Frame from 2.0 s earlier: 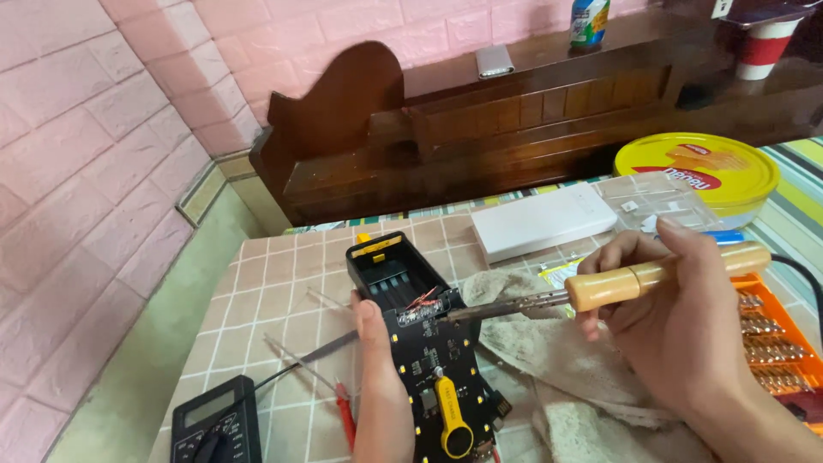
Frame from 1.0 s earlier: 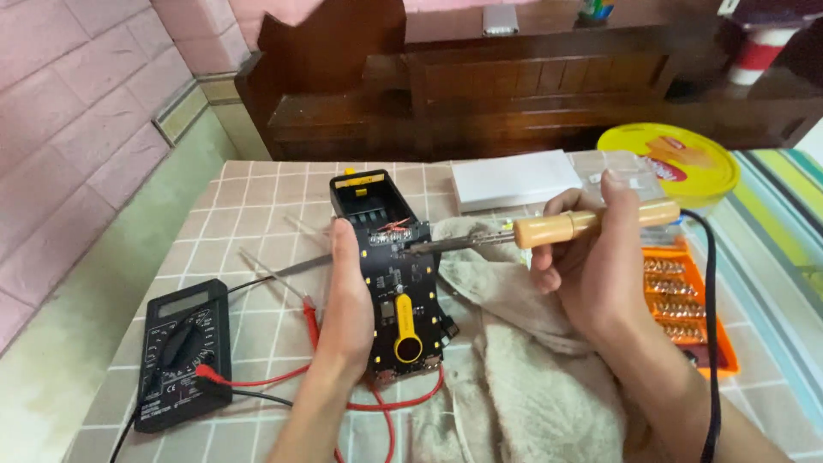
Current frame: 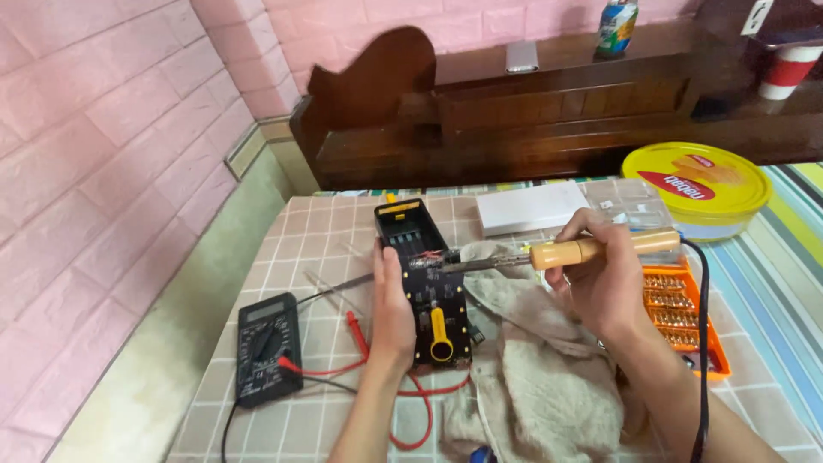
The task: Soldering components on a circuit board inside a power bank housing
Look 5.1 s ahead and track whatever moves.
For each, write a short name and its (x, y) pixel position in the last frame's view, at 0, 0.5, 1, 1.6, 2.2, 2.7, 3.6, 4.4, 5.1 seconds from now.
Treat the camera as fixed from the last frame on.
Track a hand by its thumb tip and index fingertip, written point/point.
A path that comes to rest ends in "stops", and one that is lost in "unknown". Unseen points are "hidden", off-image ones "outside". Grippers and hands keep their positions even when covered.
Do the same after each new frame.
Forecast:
soldering iron with wooden handle: (559, 253) (563, 259) (560, 259) (560, 259) (558, 265) (565, 261) (562, 267) (544, 320) (538, 323)
left hand: (387, 258)/(380, 240) (382, 261)/(371, 239) (392, 260)/(372, 235) (405, 261)/(378, 231) (407, 260)/(412, 246) (409, 261)/(415, 248) stops
right hand: (590, 228)/(572, 246) (583, 230)/(572, 252) (585, 233)/(571, 254) (586, 235)/(573, 259) (587, 237)/(568, 262) (595, 231)/(575, 258) (590, 239)/(577, 267) (576, 316)/(557, 320) (567, 321)/(552, 324)

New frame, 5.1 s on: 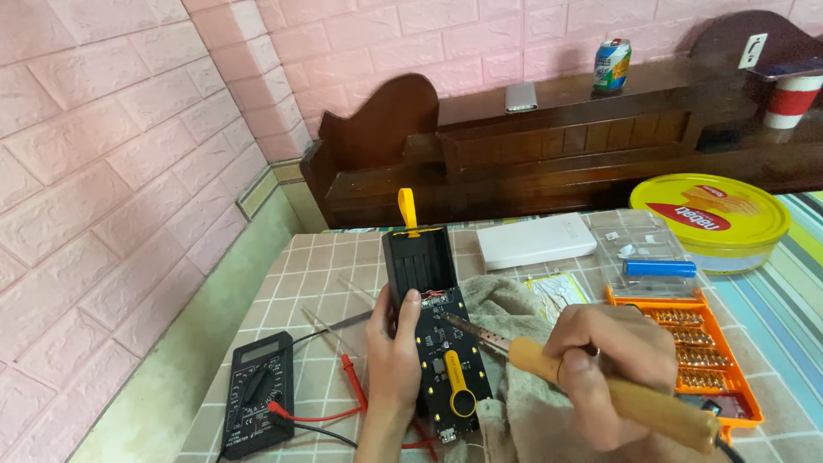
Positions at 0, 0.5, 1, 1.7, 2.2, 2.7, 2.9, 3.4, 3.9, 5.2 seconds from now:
soldering iron with wooden handle: (540, 361) (548, 355) (544, 355) (550, 353) (549, 353) (549, 352) (553, 347) (554, 350) (555, 349) (558, 344)
left hand: (411, 294)/(417, 281) (410, 293)/(419, 283) (411, 294)/(419, 284) (414, 294)/(423, 285) (416, 294)/(425, 288) (418, 294)/(426, 285) (418, 294)/(427, 286) (421, 295)/(429, 288) stops
right hand: (571, 359)/(556, 362) (583, 350)/(564, 355) (579, 350)/(560, 354) (583, 348)/(566, 354) (582, 345)/(565, 350) (583, 341)/(565, 346) (589, 337)/(569, 344) (589, 338)/(570, 346) (590, 337)/(569, 344) (593, 332)/(577, 344)

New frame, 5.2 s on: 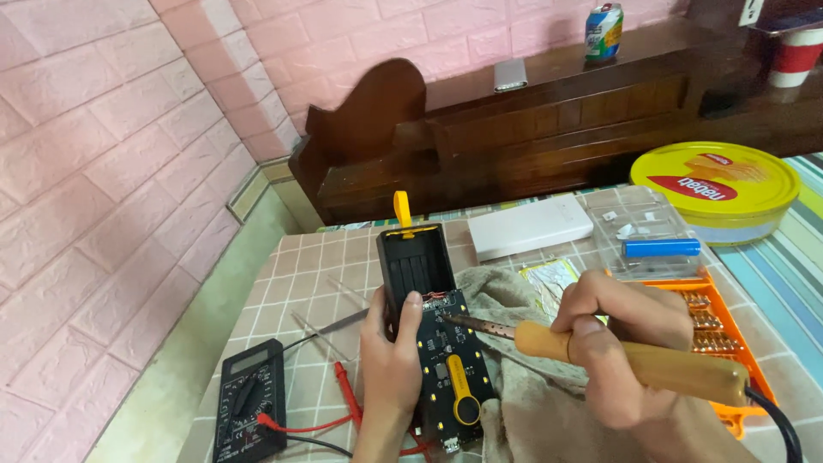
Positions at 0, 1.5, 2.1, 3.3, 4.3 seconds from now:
soldering iron with wooden handle: (548, 343) (557, 337) (557, 340) (559, 341) (567, 340)
right hand: (584, 329)/(569, 341) (588, 321)/(576, 338) (591, 321)/(578, 338) (592, 324)/(578, 340) (597, 324)/(587, 345)

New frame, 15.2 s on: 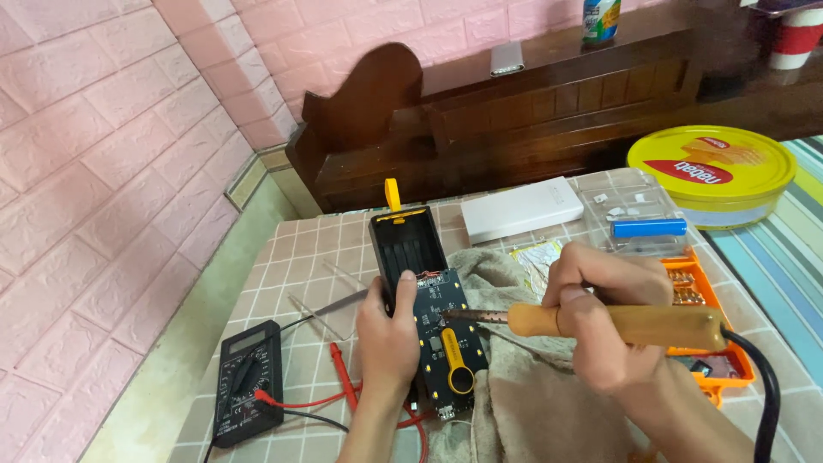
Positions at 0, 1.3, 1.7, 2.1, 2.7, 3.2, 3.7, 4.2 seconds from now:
right hand: (570, 302)/(561, 323) (574, 296)/(563, 317) (570, 297)/(568, 320) (572, 297)/(570, 319) (574, 292)/(571, 316) (578, 288)/(573, 314) (577, 287)/(574, 312) (576, 283)/(571, 308)

